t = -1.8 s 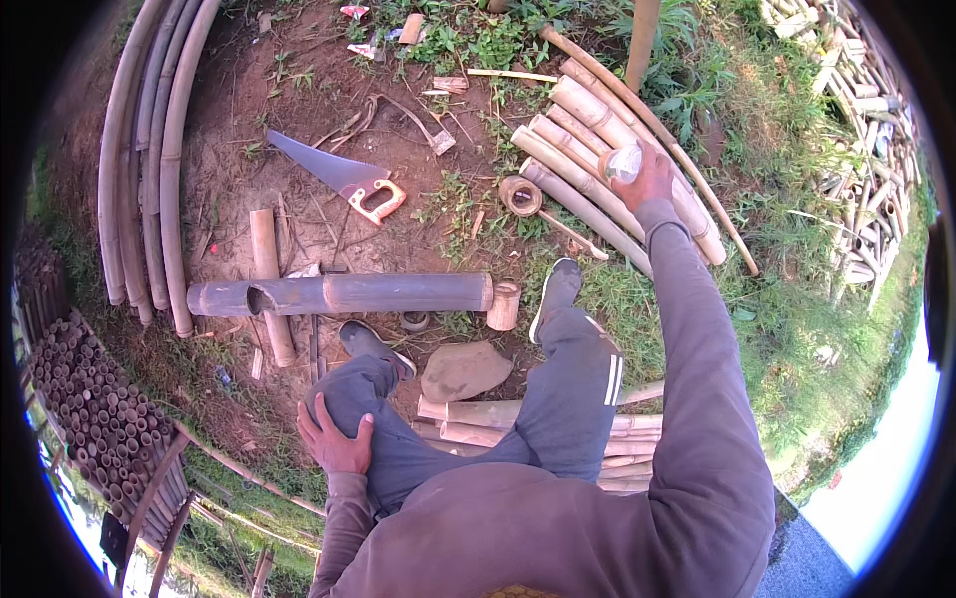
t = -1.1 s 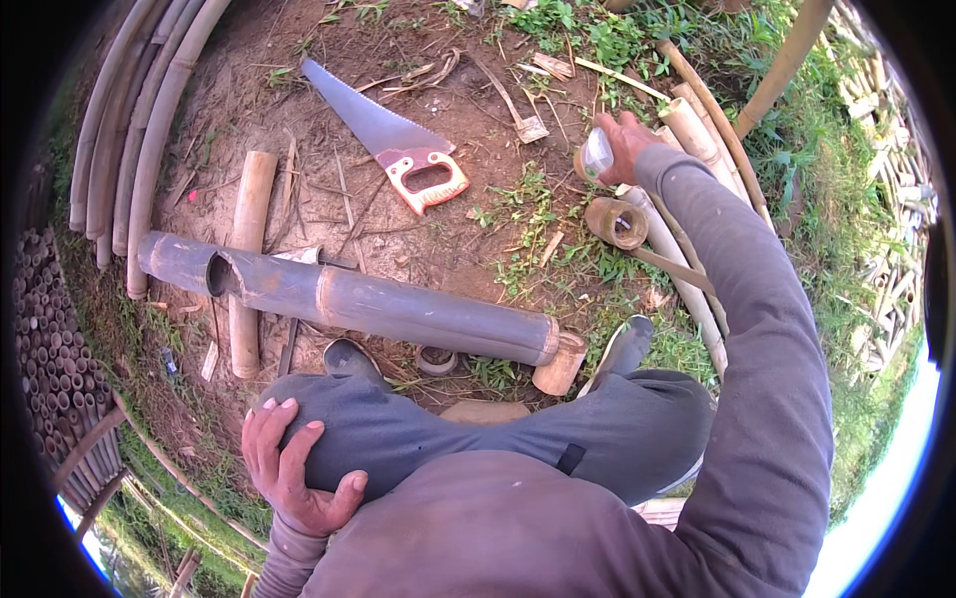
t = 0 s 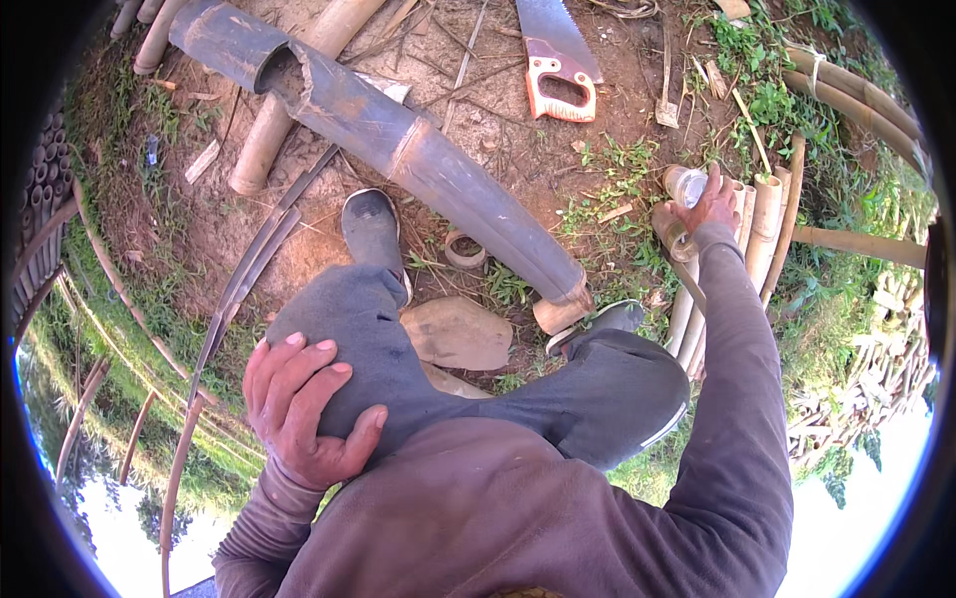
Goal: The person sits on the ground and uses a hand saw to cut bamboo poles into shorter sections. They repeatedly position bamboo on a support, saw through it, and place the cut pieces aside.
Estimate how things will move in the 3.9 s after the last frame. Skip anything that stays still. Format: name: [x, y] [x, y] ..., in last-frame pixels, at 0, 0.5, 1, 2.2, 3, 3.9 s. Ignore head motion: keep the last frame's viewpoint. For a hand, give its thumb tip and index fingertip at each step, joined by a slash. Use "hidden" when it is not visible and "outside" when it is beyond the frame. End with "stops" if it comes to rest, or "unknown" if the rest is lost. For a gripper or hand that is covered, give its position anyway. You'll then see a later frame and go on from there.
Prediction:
orange-handled hand saw: [556, 45] [556, 45] [556, 45] outside hidden hidden
left hand: [376, 405]/[341, 374] [352, 425]/[337, 372] [273, 350]/[259, 293] [195, 184]/[188, 168] [231, 178]/[226, 166] [240, 152]/[236, 142]
right hand: [678, 202]/[713, 163] [536, 389]/[552, 345] [582, 88]/[597, 68] [421, 39]/[466, 0] outside outside

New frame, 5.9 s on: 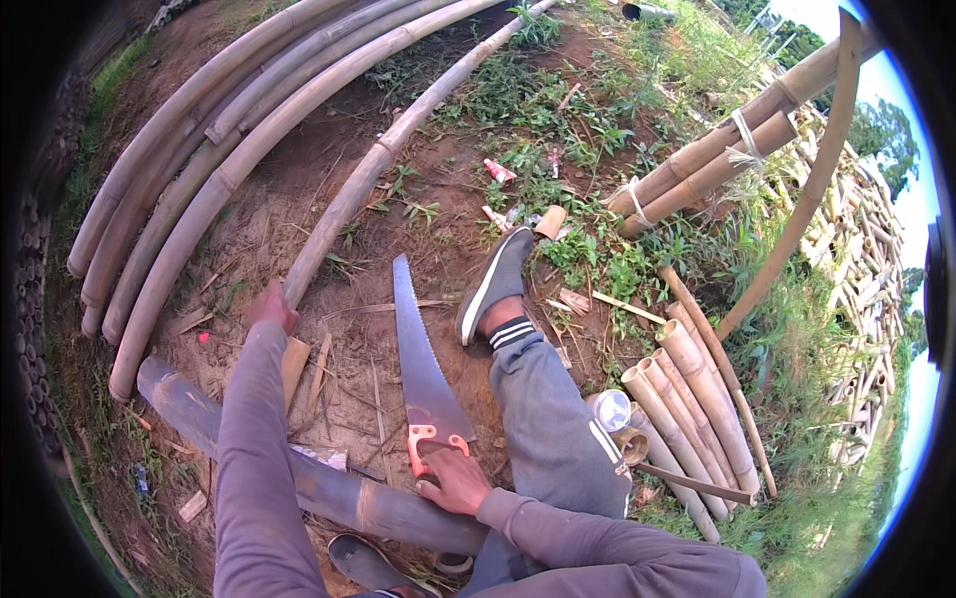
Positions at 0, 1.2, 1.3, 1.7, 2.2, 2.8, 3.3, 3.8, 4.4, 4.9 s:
orange-handled hand saw: [427, 381] [352, 468] stops
long grey bamboo pole: [381, 154] outside [231, 554] [224, 525] [200, 569] outside stops
right hand: [422, 486]/[426, 463] [285, 353]/[281, 360] [245, 412]/[243, 415] [329, 375]/[274, 343] [257, 459]/[219, 441] [268, 502]/[226, 490] [298, 538]/[267, 518] [288, 517]/[259, 496] [290, 505]/[264, 485] [280, 512]/[254, 493]

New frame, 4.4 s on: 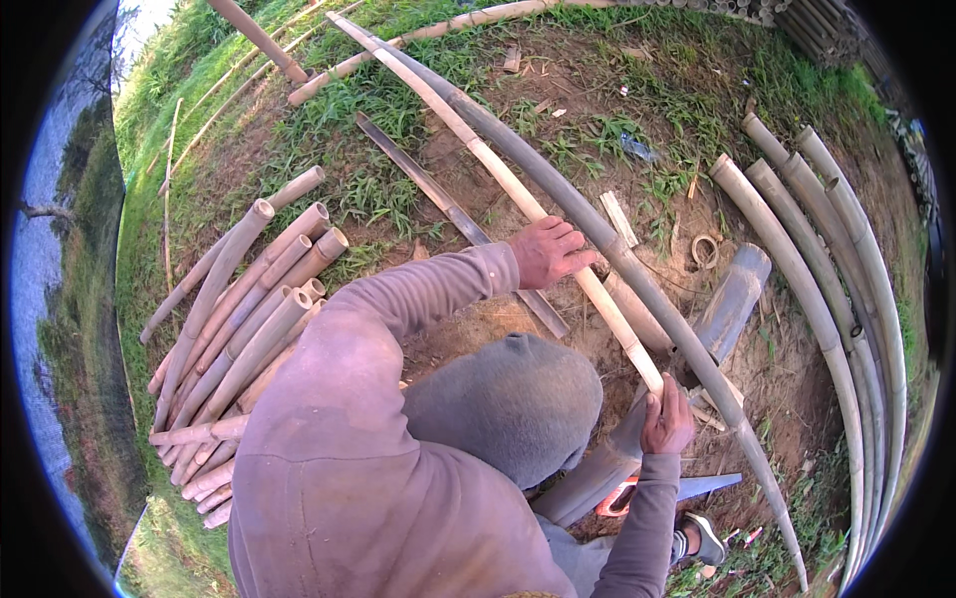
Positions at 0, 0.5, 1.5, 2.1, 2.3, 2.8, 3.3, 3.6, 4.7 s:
orange-handled hand saw: [689, 487] [689, 487] [689, 487] [689, 487] [689, 487] [676, 494] [629, 517] [597, 493] [588, 484]
long grey bamboo pole: [612, 248] [612, 248] [636, 262] [688, 327] [701, 363] [706, 372] [699, 363] stops
pale split bamboo strip: [511, 184] [508, 178] [534, 184] [605, 227] [606, 235] [606, 243] [591, 228] stops
left hand: [570, 266]/[594, 260] [562, 250]/[582, 243] [577, 253]/[599, 243] [623, 290]/[652, 280] [622, 284]/[651, 277] [622, 275]/[648, 267] [628, 273]/[650, 267] stops
right hand: [649, 396]/[668, 374] [644, 380]/[663, 357] [664, 379]/[684, 359] [677, 353]/[698, 342] [697, 399]/[720, 402] [617, 484]/[623, 489] [542, 559]/[553, 565] [523, 539]/[536, 541] [522, 522]/[528, 529]

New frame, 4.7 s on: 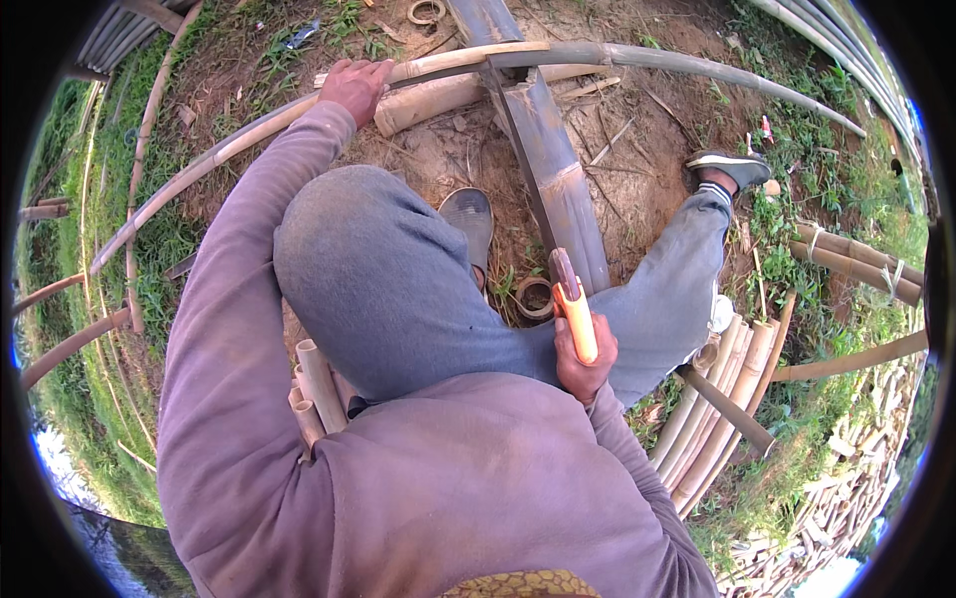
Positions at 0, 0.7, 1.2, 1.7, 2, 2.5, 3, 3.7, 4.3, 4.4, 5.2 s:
orange-handled hand saw: [544, 232] [642, 189] [612, 106] [596, 99] [596, 94] [596, 115] [592, 96] [597, 150] [575, 58] [573, 61] [576, 72]
long grey bamboo pole: [496, 60] [461, 64] [497, 64] [499, 62] [456, 67] [455, 67] [455, 67] [457, 70] [489, 65] [486, 68] [481, 64]
pale split bamboo strip: [299, 111] [285, 147] stops
left hand: [379, 85]/[389, 64] [386, 108]/[371, 64] [446, 90]/[433, 63] [463, 79]/[457, 51] [548, 51]/[529, 43] [550, 53]/[528, 45] [548, 51]/[527, 46] [552, 54]/[529, 48] [448, 83]/[444, 66] [444, 83]/[442, 67] [446, 73]/[446, 65]
right hand: [557, 325]/[569, 323] [635, 290]/[644, 286] [618, 213]/[630, 205] [606, 198]/[623, 184] [616, 197]/[636, 173] [618, 222]/[635, 198] [617, 193]/[632, 170] [618, 246]/[634, 221] [595, 144]/[612, 121] [596, 146]/[614, 123] [617, 156]/[626, 141]

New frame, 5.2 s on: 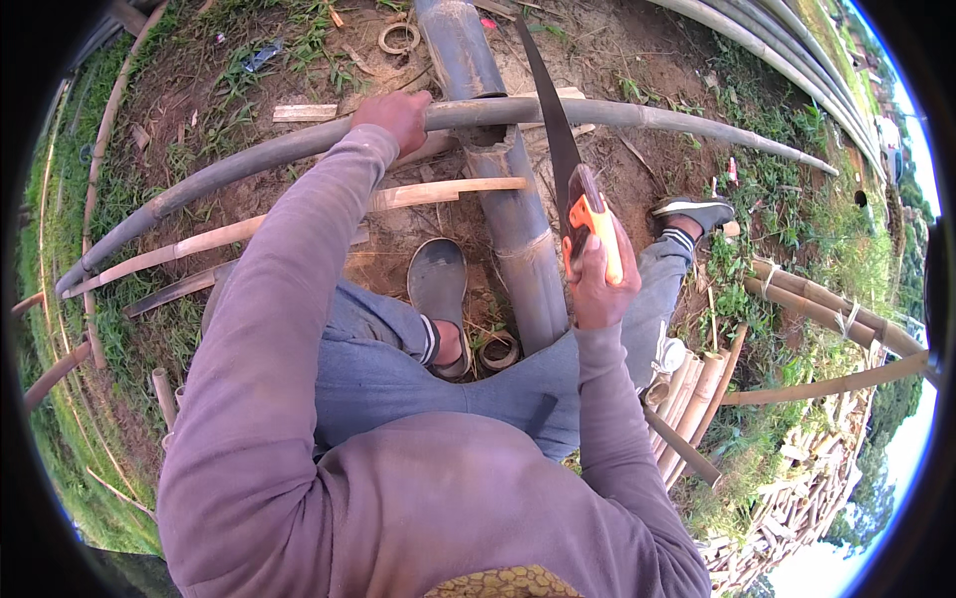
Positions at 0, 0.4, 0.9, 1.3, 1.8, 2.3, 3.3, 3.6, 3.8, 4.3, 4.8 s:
orange-handled hand saw: [566, 161] [565, 127] [564, 149] [573, 255] [574, 255] [571, 253] [562, 221] [559, 117] [564, 196] [562, 165] [558, 157]
right hand: [592, 240]/[601, 218] [589, 181]/[597, 163] [588, 214]/[596, 194] [586, 341]/[598, 310] [591, 337]/[603, 307] [583, 344]/[600, 312] [579, 314]/[600, 283] [575, 168]/[585, 152] [582, 282]/[602, 256] [582, 235]/[595, 215] [576, 221]/[591, 200]

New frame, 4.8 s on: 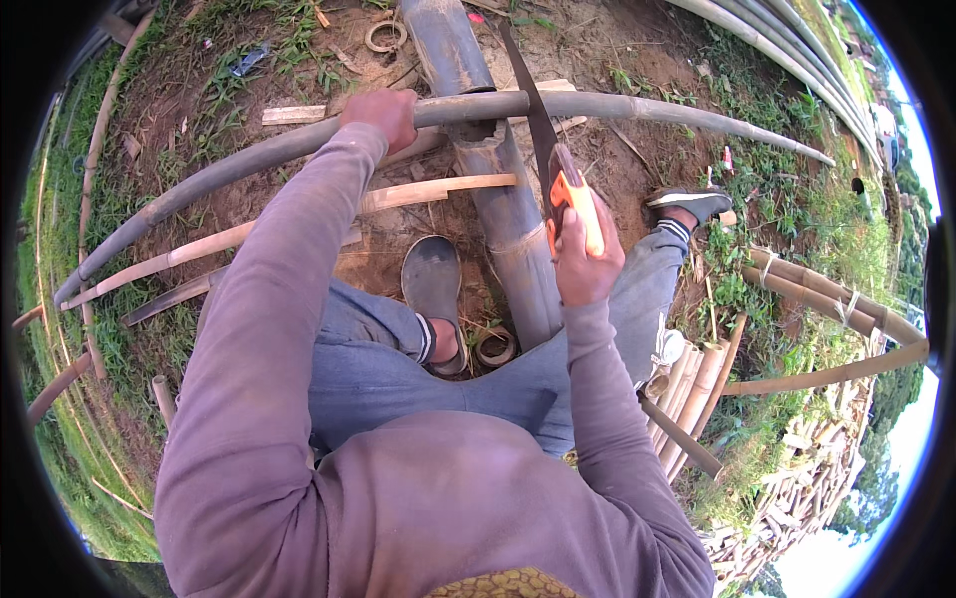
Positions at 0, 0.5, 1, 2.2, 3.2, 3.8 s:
orange-handled hand saw: [548, 149] [544, 109] [546, 101] [553, 201] [569, 239] [574, 244]
left hand: [409, 127]/[405, 108] [409, 125]/[405, 110] [413, 124]/[406, 105] [407, 133]/[404, 114] [402, 128]/[395, 101] [393, 142]/[398, 124]
right hand: [568, 214]/[583, 192] [564, 173]/[579, 153] [565, 168]/[580, 149] [576, 262]/[590, 238] [572, 315]/[603, 287] [573, 330]/[605, 300]

